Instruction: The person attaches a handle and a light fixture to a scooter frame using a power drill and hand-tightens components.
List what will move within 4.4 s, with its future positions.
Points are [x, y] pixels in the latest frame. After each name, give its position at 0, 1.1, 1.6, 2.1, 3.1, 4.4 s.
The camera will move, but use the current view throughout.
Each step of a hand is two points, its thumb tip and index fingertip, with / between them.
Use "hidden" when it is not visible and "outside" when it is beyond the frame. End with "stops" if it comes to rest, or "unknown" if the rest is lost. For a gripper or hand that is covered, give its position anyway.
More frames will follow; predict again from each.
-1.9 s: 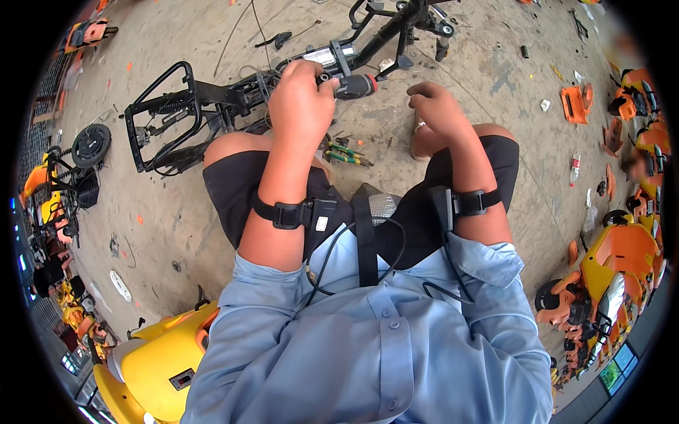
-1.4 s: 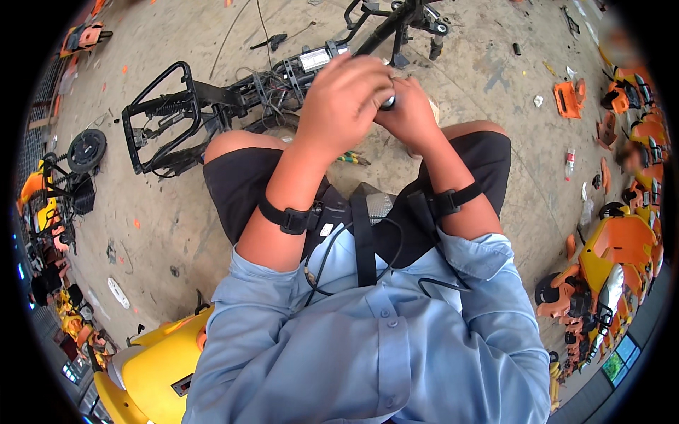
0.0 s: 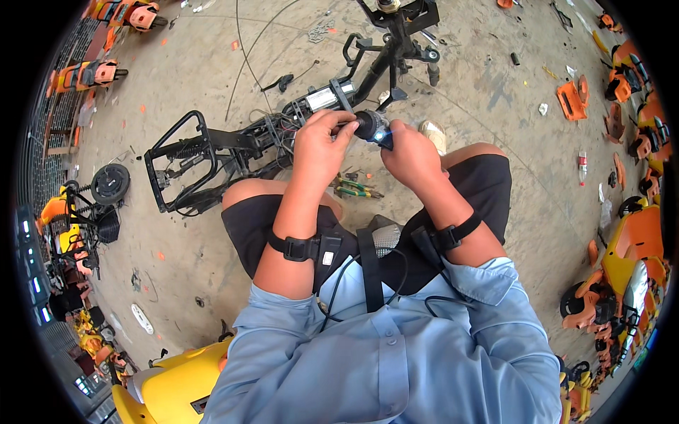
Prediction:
gray and black cordless drill: [373, 129] [368, 133] [359, 138] [359, 139] [360, 147] [364, 132]
left hand: [354, 125]/[351, 117] [349, 133]/[340, 128] [347, 137]/[344, 121] [343, 138]/[344, 124] [360, 147]/[353, 132] [380, 147]/[349, 123]
right hand: [391, 148]/[397, 138] [389, 149]/[390, 142] [371, 158]/[379, 144] [358, 149]/[360, 124] [363, 164]/[365, 124] [386, 157]/[389, 110]

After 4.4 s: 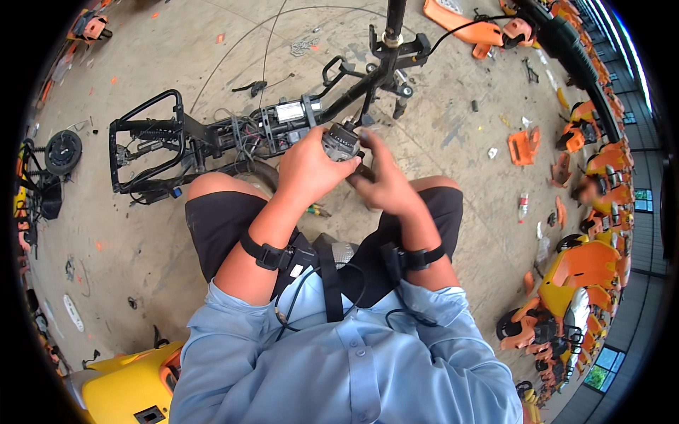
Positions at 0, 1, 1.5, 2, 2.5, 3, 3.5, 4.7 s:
gray and black cordless drill: [342, 146] [482, 102] [502, 114] [514, 107] [520, 109] [528, 123] [529, 117] [508, 113]
black throttle grip with cable: [568, 51] [568, 51] [586, 56] [588, 57] [593, 59] [592, 58] [597, 57] [583, 63]
left hand: [355, 163]/[328, 136] [504, 138]/[491, 111] [511, 149]/[508, 124] [517, 150]/[505, 115] [520, 156]/[511, 118] [516, 148]/[504, 74] [501, 139]/[504, 76] [498, 138]/[503, 77]
right hand: [357, 173]/[367, 132] [559, 81]/[576, 18] [565, 74]/[566, 30] [563, 72]/[567, 43] [565, 76]/[571, 40] [565, 73]/[571, 39] [568, 79]/[570, 32] [565, 84]/[567, 35]

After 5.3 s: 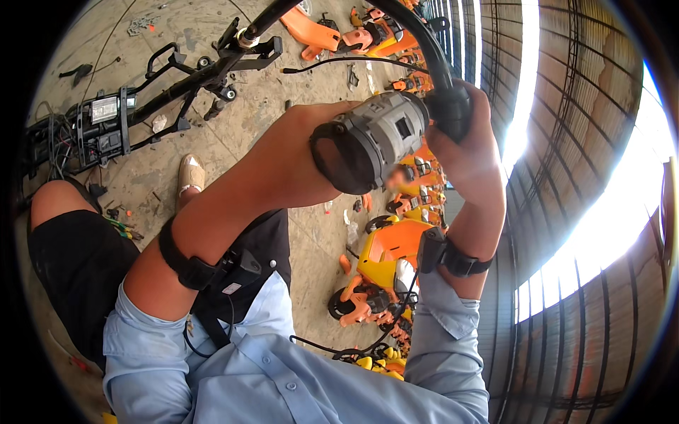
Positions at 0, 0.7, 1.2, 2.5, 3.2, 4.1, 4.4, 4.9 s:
gray and black cordless drill: [371, 141] [368, 150] [369, 147] [357, 144] [348, 138] [333, 128] [337, 134] [313, 123]
black throttle grip with cable: [450, 110] [451, 109] [451, 108] [444, 106] [441, 104] [447, 94] [438, 95] [438, 92]
left hand: [365, 176]/[382, 125] [361, 178]/[379, 123] [368, 183]/[382, 129] [360, 187]/[361, 152] [345, 177]/[353, 151] [340, 174]/[344, 138] [340, 170]/[345, 132] [329, 159]/[336, 140]
right hand: [430, 128]/[453, 84] [429, 130]/[439, 89] [430, 127]/[438, 89] [425, 126]/[436, 87] [425, 127]/[434, 86] [430, 113]/[429, 93] [428, 113]/[427, 102] [425, 111]/[429, 100]

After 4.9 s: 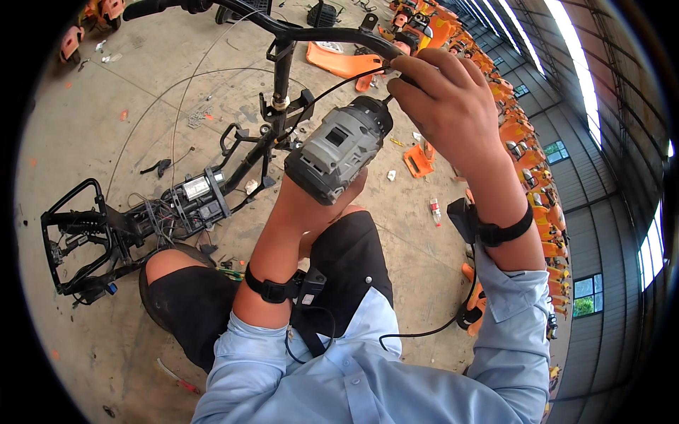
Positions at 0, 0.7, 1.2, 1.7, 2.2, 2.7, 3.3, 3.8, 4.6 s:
gray and black cordless drill: [337, 149] [307, 141] [324, 146] [320, 145] [317, 158] [250, 203] [254, 213] [243, 221] [236, 211]
black throttle grip with cable: [412, 76] [409, 69] [433, 85] [493, 146] [443, 188] [342, 215] [303, 224] [297, 219] [294, 218]
left hand: [362, 172]/[362, 155] [341, 167]/[341, 148] [348, 176]/[349, 155] [343, 174]/[345, 152] [358, 193]/[363, 161] [287, 221]/[281, 181] [282, 231]/[276, 201] [280, 229]/[278, 200] [271, 226]/[265, 192]
right hand: [413, 98]/[407, 88] [406, 88]/[405, 67] [419, 98]/[436, 60] [481, 164]/[493, 122] [436, 212]/[447, 159] [333, 239]/[354, 187] [296, 240]/[311, 200] [290, 239]/[310, 199] [295, 236]/[307, 202]

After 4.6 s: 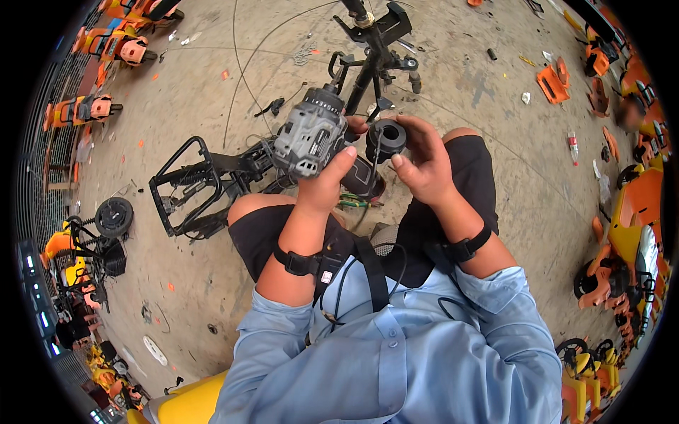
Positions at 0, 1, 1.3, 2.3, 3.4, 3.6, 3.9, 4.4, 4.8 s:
gray and black cordless drill: [316, 138] [329, 135] [333, 130] [358, 131] [355, 130] [350, 132] [352, 131] stops
left hand: [355, 150]/[348, 114] [372, 146]/[358, 123] [371, 142]/[358, 124] [386, 140]/[370, 129] [380, 142]/[358, 128] [377, 142]/[357, 129] [379, 142]/[360, 127] [383, 141]/[362, 127] [385, 139]/[365, 124]
right hand: [388, 159]/[399, 120] [387, 149]/[391, 135] [390, 141]/[393, 131] [411, 128]/[409, 125] [402, 132]/[401, 126] [404, 129]/[403, 123] [405, 130]/[405, 125] [405, 129]/[404, 125] [408, 127]/[408, 122]

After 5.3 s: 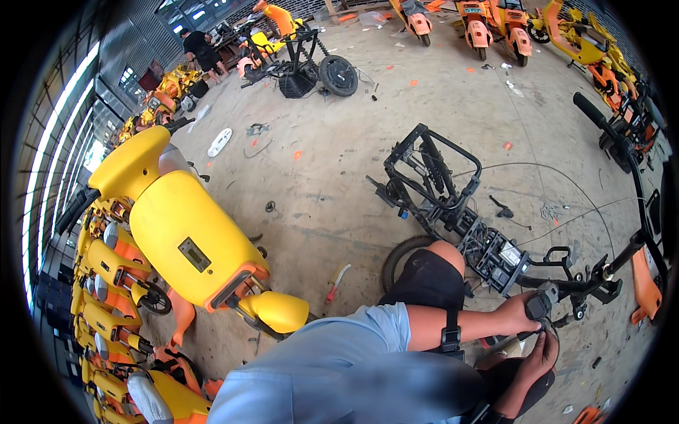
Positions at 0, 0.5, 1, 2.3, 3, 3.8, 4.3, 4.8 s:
gray and black cordless drill: [540, 303] [541, 306] [529, 286] [535, 278] [529, 240] [546, 220] [545, 232] [549, 239]
black throttle grip with cable: [536, 330] [536, 330] [534, 314] [547, 307] [547, 268] [558, 252] [559, 264] [563, 270]
left hand: [537, 326]/[540, 299] [538, 327]/[541, 296] [541, 309]/[540, 298] [546, 301]/[548, 285] [545, 253]/[544, 250] [558, 246]/[560, 257] [572, 253]/[563, 243] [565, 261]/[561, 245]
right hand: [543, 335]/[547, 331] [544, 335]/[547, 332] [548, 320]/[550, 318] [539, 337]/[553, 329] unknown

